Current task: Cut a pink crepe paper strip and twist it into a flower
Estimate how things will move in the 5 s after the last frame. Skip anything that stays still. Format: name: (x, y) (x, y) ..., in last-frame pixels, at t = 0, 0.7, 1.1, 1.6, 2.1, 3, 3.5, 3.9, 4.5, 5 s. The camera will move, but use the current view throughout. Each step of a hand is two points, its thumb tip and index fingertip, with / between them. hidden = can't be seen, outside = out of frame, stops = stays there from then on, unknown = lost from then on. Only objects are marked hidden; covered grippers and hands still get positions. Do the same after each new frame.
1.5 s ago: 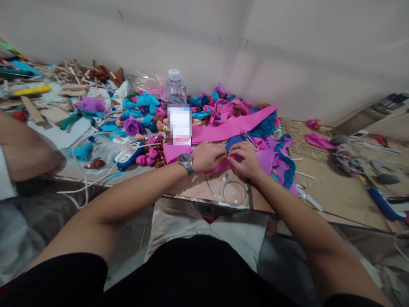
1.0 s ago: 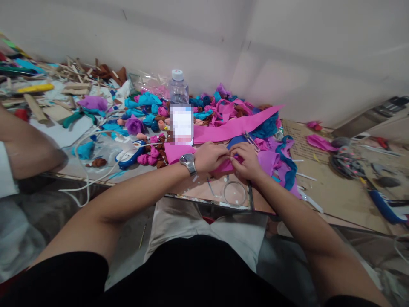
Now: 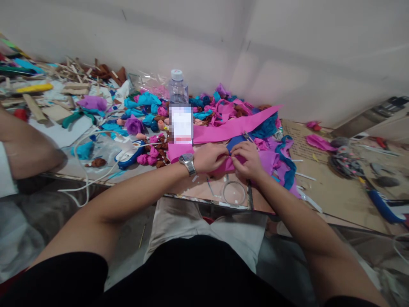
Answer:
left hand: (226, 157)/(229, 158) (222, 157)/(224, 160) (222, 157)/(222, 162) (220, 155)/(227, 157) (227, 157)/(229, 156) (222, 158)/(227, 158) stops

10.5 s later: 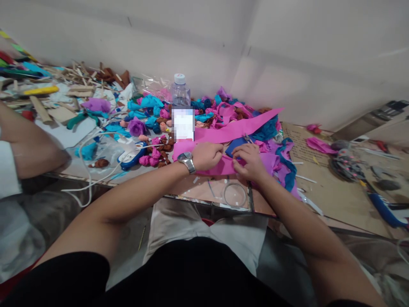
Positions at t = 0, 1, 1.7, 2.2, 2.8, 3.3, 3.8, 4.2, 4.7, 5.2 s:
left hand: (220, 152)/(220, 156) (227, 157)/(226, 159) (225, 160)/(227, 161) (220, 160)/(225, 163) (222, 160)/(224, 163) (226, 160)/(224, 163) (222, 157)/(223, 156) (219, 160)/(222, 162) (219, 159)/(221, 162) (218, 155)/(220, 159)
right hand: (233, 160)/(234, 161) (232, 160)/(232, 160) (229, 159)/(228, 159) (228, 160)/(227, 161) (229, 160)/(227, 161) (229, 160)/(227, 160) (228, 159)/(227, 160) (226, 160)/(225, 160) (226, 161)/(223, 160) (229, 160)/(227, 160)

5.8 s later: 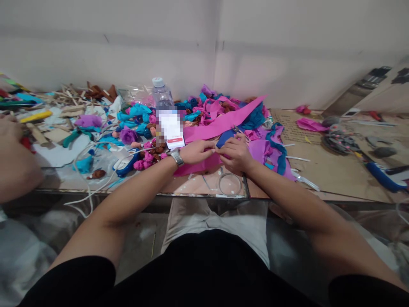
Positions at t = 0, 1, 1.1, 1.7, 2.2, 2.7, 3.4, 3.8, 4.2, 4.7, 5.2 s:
right hand: (218, 153)/(217, 154) (218, 150)/(218, 150) (218, 149)/(218, 149) (219, 150)/(218, 150) (219, 150)/(219, 150) (220, 151)/(220, 151) (223, 149)/(225, 150) (223, 149)/(224, 150) (219, 151)/(219, 152) stops

